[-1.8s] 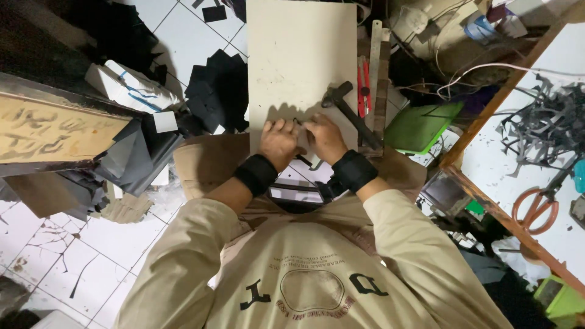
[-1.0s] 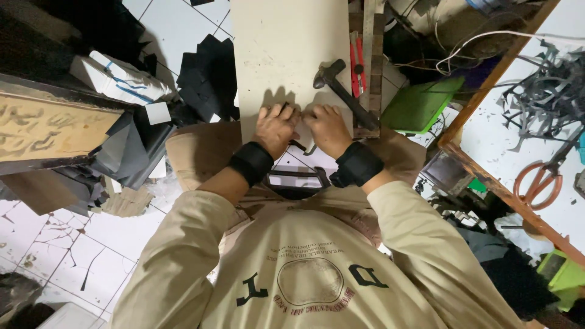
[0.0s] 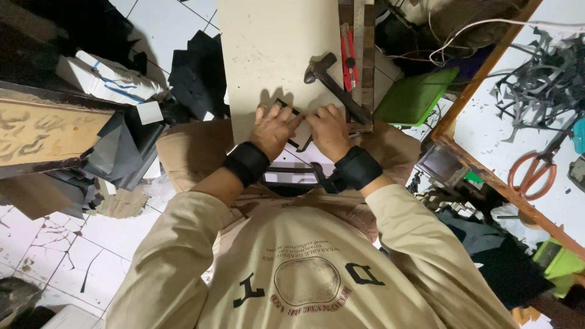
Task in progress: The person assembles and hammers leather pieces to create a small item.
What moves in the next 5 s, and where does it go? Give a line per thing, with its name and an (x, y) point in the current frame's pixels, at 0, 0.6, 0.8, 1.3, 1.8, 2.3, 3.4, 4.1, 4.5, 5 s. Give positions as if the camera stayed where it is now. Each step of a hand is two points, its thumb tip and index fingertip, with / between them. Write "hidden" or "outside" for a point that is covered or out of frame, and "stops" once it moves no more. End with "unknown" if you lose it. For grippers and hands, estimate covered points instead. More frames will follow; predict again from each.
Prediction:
black leather card holder with white backing: (286, 124) (286, 125) (286, 125) (287, 125) (288, 124) (289, 122) (290, 121) (283, 118) (284, 116) (290, 103)
dark metal hammer: (336, 87) (336, 87) (336, 87) (336, 87) (336, 87) (333, 86) (309, 121) (296, 111) (298, 128) (290, 127)
left hand: (289, 135)/(300, 114) (288, 133)/(303, 115) (288, 133)/(305, 117) (286, 132)/(306, 116) (287, 133)/(305, 118) (286, 138)/(298, 121) (277, 134)/(284, 124) (272, 123)/(279, 115) (266, 119)/(275, 116) (274, 110)/(276, 107)
right hand: (315, 124)/(306, 118) (313, 123)/(310, 119) (312, 124)/(312, 120) (314, 126)/(312, 121) (319, 128)/(311, 119) (326, 96)/(330, 73) (306, 121)/(317, 114) (293, 112)/(302, 104) (297, 129)/(305, 120) (288, 129)/(296, 120)

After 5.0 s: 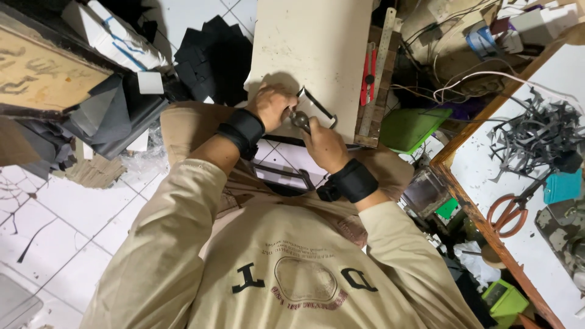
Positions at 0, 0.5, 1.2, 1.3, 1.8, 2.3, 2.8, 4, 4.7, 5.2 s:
black leather card holder with white backing: (305, 109) (306, 107) (306, 111) (305, 112) (308, 113) (301, 121) (297, 125) (295, 126) (294, 122) (294, 112)
dark metal hammer: (309, 130) (314, 130) (326, 145) (325, 145) (360, 110) (356, 104) (362, 113) (362, 113) (358, 107) (344, 107)
left hand: (288, 112)/(291, 109) (286, 109)/(295, 100) (287, 108)/(295, 98) (284, 107)/(296, 97) (299, 124)/(311, 113) (305, 133)/(307, 98) (301, 114)/(292, 108) (303, 129)/(306, 110) (297, 127)/(308, 114) (296, 127)/(304, 119)
right hand: (301, 132)/(311, 126) (305, 132)/(315, 124) (320, 146)/(328, 138) (320, 145)/(328, 137) (355, 118)/(363, 104) (348, 111)/(358, 97) (312, 111)/(313, 107) (318, 124)/(313, 114) (335, 122)/(330, 109) (342, 116)/(346, 108)

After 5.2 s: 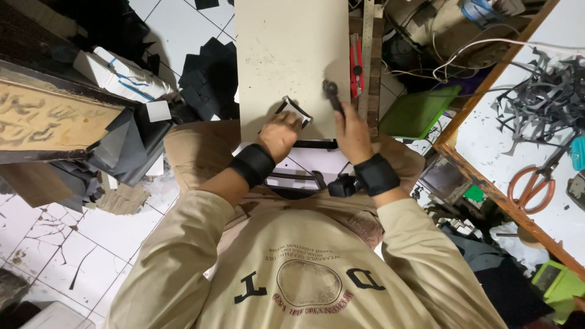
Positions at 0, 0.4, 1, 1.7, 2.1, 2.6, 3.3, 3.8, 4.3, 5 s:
black leather card holder with white backing: (288, 118) (288, 121) (290, 118) (281, 120) (277, 115) stops
dark metal hammer: (336, 103) (315, 119) (336, 95) (347, 106) stops
left hand: (293, 132)/(299, 123) (296, 138)/(297, 125) (294, 144)/(281, 111) (277, 142)/(278, 110) (288, 132)/(291, 111) (286, 131)/(288, 118) (286, 134)/(282, 126) (286, 132)/(286, 120) (289, 132)/(293, 127) (288, 133)/(291, 125)
right hand: (336, 113)/(340, 105) (318, 128)/(317, 110) (336, 106)/(339, 88) (301, 128)/(306, 127) (301, 122)/(305, 122) (299, 133)/(298, 128) stops

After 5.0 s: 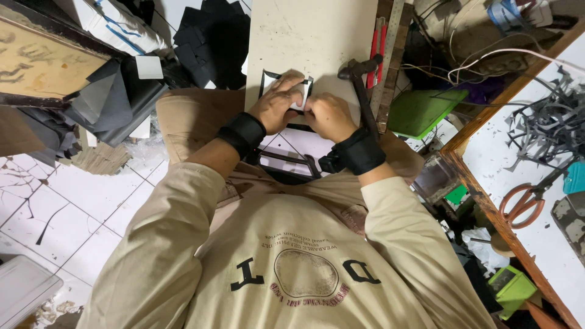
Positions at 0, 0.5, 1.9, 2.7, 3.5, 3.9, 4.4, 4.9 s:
left hand: (294, 114)/(299, 105) (291, 111)/(297, 100) (293, 110)/(301, 94) (294, 114)/(301, 97) (298, 116)/(303, 94) (299, 117)/(304, 89) (298, 116)/(305, 84) (296, 117)/(300, 94)
right hand: (309, 114)/(307, 113) (309, 120)/(306, 115) (308, 123)/(305, 119) (306, 120)/(307, 117) (307, 119)/(307, 118) (308, 118)/(306, 116) (306, 110)/(308, 104) (354, 97)/(364, 77)

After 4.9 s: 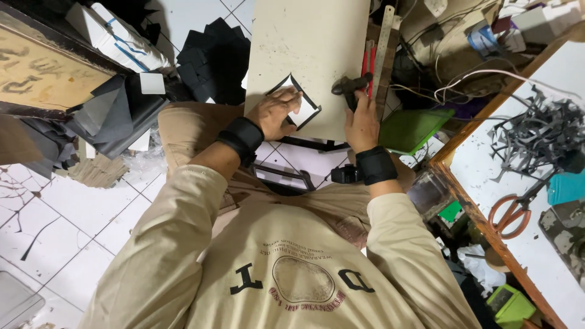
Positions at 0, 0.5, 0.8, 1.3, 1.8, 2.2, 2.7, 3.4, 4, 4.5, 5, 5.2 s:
dark metal hammer: (354, 102) (319, 134) (310, 138) (310, 138) (306, 137) (306, 135) (343, 111) (339, 107) (338, 106) (339, 105) (344, 102) (344, 102)
left hand: (293, 128)/(298, 107) (285, 116)/(293, 111) (282, 114)/(298, 105) (283, 114)/(299, 103) (287, 118)/(297, 107) (284, 117)/(296, 105) (284, 111)/(297, 103) (287, 114)/(300, 99) (288, 116)/(300, 99) (289, 118)/(299, 97) (294, 114)/(305, 93) (294, 113)/(303, 99)
right hand: (348, 110)/(357, 92) (313, 137)/(320, 127) (304, 142)/(314, 137) (303, 142)/(311, 135) (300, 141)/(310, 137) (301, 137)/(310, 134) (338, 116)/(346, 105) (336, 115)/(343, 101) (331, 113)/(343, 98) (331, 111)/(341, 98) (335, 107)/(347, 93) (336, 106)/(347, 94)

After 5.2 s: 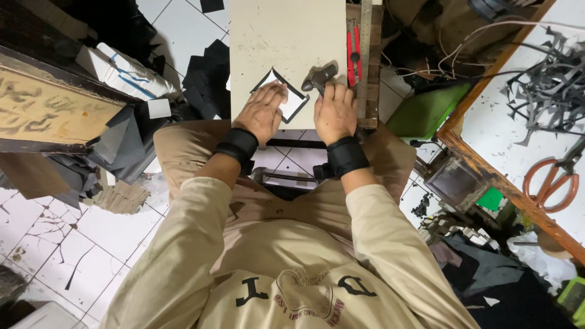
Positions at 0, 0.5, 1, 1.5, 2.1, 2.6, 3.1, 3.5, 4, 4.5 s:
black leather card holder with white backing: (280, 95) (279, 105) (278, 100) (280, 102) (281, 100) (278, 98) (280, 109) (302, 119) (309, 150) (309, 141)
dark metal hammer: (325, 93) (323, 100) (324, 100) (322, 114) (303, 127) (328, 106) (338, 97) (343, 99) stops
left hand: (278, 112)/(284, 97) (278, 120)/(284, 101) (293, 125)/(281, 107) (293, 113)/(282, 106) (286, 106)/(284, 104) (283, 138)/(282, 117) (274, 101)/(269, 96) (284, 109)/(274, 90) (288, 140)/(283, 118) (305, 152)/(306, 146)
right hand: (319, 99)/(327, 85) (317, 108)/(326, 93) (315, 106)/(324, 93) (319, 117)/(321, 111) (303, 129)/(304, 120) (324, 110)/(331, 97) (334, 103)/(341, 90) (343, 106)/(332, 102) (331, 141)/(329, 136) (320, 142)/(320, 134)

